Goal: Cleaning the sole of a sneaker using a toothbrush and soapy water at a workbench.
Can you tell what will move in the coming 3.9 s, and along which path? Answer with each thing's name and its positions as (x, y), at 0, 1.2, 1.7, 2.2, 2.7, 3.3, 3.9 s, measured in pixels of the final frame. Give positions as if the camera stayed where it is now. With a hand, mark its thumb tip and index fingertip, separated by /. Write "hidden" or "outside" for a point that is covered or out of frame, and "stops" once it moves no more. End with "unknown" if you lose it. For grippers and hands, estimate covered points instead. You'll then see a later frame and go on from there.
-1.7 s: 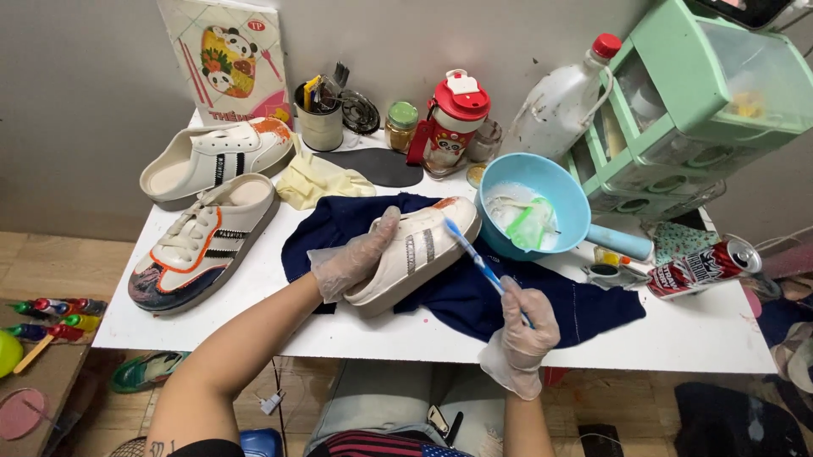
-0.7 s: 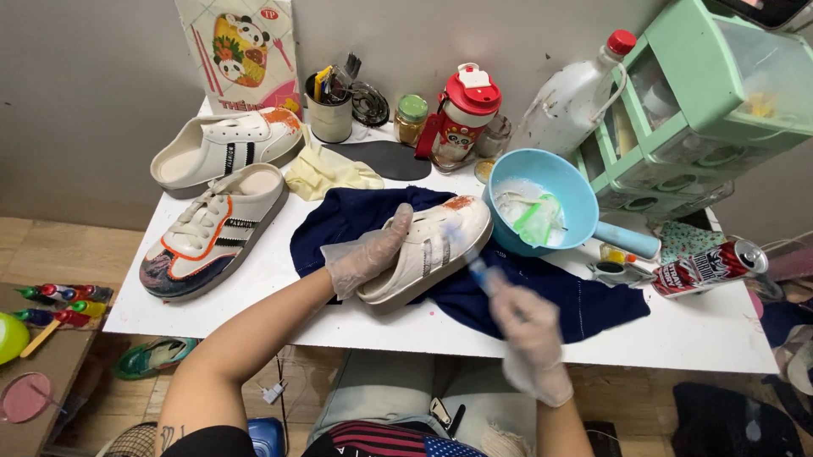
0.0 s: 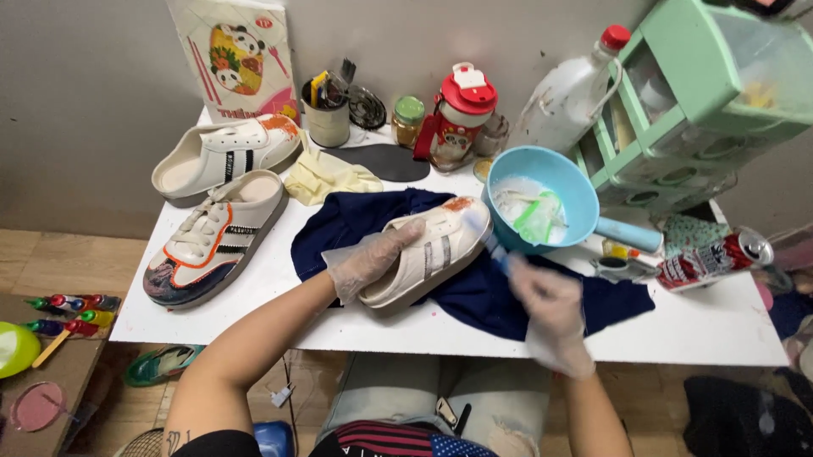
blue and white toothbrush: (498, 254) (459, 280) (492, 258) (504, 250) (503, 247) (463, 276) (481, 277)
left hand: (422, 223)/(420, 243) (391, 196)/(437, 218) (399, 201)/(443, 218) (408, 210)/(453, 228) (414, 210)/(456, 227) (416, 212)/(456, 225) (408, 205)/(444, 216)
right hand: (512, 285)/(514, 269) (469, 317)/(472, 308) (484, 297)/(484, 293) (493, 283)/(492, 277) (491, 277)/(492, 268) (482, 295)/(482, 291) (484, 306)/(485, 297)

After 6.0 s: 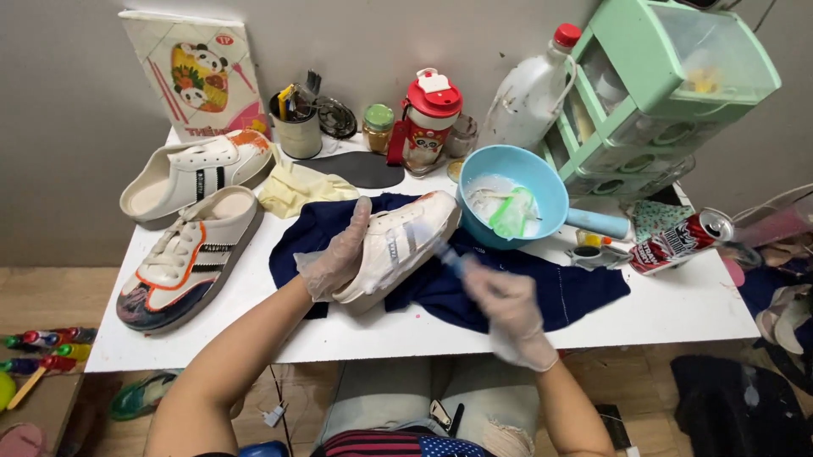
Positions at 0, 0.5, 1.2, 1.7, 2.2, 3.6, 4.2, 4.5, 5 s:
blue and white toothbrush: (452, 260) (431, 277) (414, 296) (430, 274) (435, 267) (449, 258) (472, 238) (461, 249) (477, 244)
left hand: (386, 198)/(426, 213) (391, 200)/(428, 213) (394, 205)/(426, 219) (396, 209)/(424, 223) (395, 211)/(421, 225) (400, 225)/(413, 234) (400, 228)/(409, 236) (399, 228)/(407, 236) (393, 231)/(403, 239)
right hand: (458, 285)/(456, 275) (449, 295)/(446, 288) (439, 304)/(438, 294) (451, 292)/(452, 276) (454, 285)/(455, 270) (466, 274)/(468, 259) (471, 270)/(470, 260) (474, 276)/(473, 261) (482, 262)/(483, 252)

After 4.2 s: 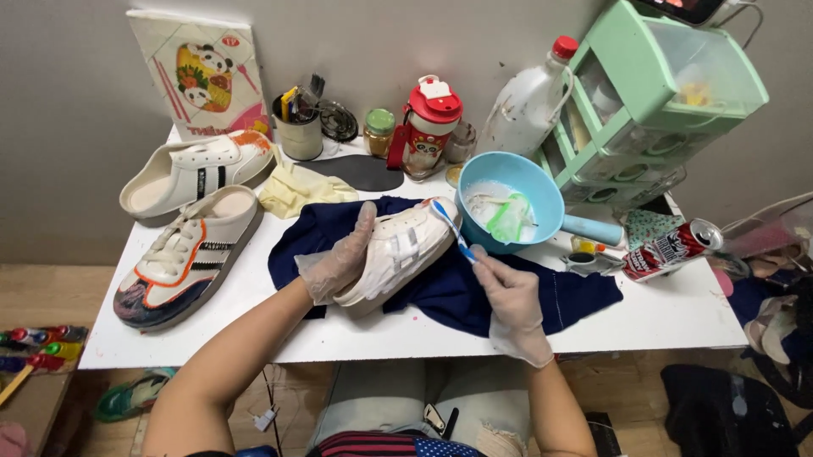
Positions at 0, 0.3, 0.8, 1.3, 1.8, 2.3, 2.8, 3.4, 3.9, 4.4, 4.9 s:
blue and white toothbrush: (462, 242) (451, 253) (467, 248) (460, 255) (434, 263) (457, 255) (427, 276) (475, 239) (543, 241) (436, 282) (413, 272)
left hand: (391, 231)/(401, 240) (391, 231)/(398, 239) (384, 234)/(395, 243) (383, 227)/(396, 246) (387, 220)/(405, 220) (374, 211)/(390, 219) (351, 194)/(387, 227) (369, 199)/(399, 225) (392, 204)/(416, 225) (371, 198)/(403, 218) (364, 203)/(392, 226)
right hand: (460, 275)/(459, 264) (463, 280)/(463, 266) (471, 267)/(472, 256) (472, 271)/(473, 258) (449, 287)/(450, 272) (466, 291)/(467, 279) (446, 301)/(446, 295) (487, 269)/(493, 263) (540, 273)/(549, 262) (457, 315)/(457, 288) (434, 297)/(425, 281)

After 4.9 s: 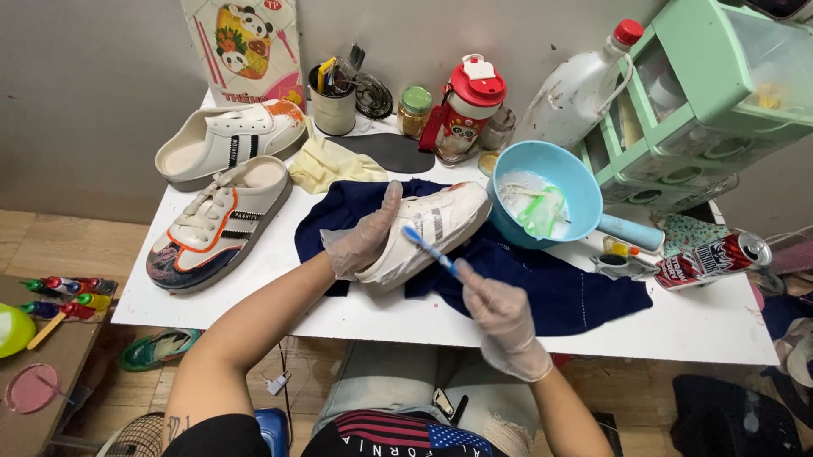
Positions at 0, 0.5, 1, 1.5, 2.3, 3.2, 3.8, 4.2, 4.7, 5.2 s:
white sneaker with grey stripes and orange toe: (426, 232) (424, 234) (422, 245) (433, 257) (427, 245) (424, 239) (416, 234) (416, 228) stops
blue and white toothbrush: (445, 260) (439, 286) (502, 238) (503, 250) (489, 264) (487, 264) (466, 263) (411, 287) (413, 291) (403, 293)
left hand: (404, 186)/(427, 212) (417, 196)/(434, 226) (430, 210)/(437, 242) (434, 231)/(416, 251) (423, 205)/(410, 232) (410, 192)/(399, 206) (397, 180)/(386, 194) (394, 175)/(397, 202) (394, 179)/(357, 204) (386, 171)/(342, 201)
right hand: (465, 288)/(457, 271) (466, 307)/(465, 293) (506, 272)/(508, 257) (505, 284)/(506, 270) (499, 291)/(501, 274) (495, 295)/(502, 278) (469, 313)/(469, 295) (448, 311)/(448, 310) (452, 318)/(450, 304) (439, 320)/(432, 306)

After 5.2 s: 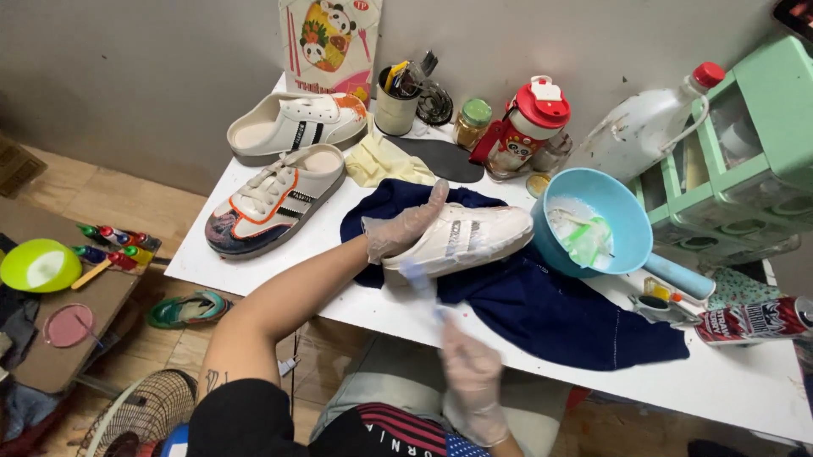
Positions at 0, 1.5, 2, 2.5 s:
blue and white toothbrush: (434, 302) (466, 294) (490, 292) (510, 282)
left hand: (443, 180)/(390, 203) (442, 182)/(470, 219) (447, 182)/(466, 222) (447, 186)/(466, 225)
right hand: (466, 336)/(462, 320) (485, 334)/(491, 321) (502, 331)/(510, 315) (516, 316)/(524, 301)

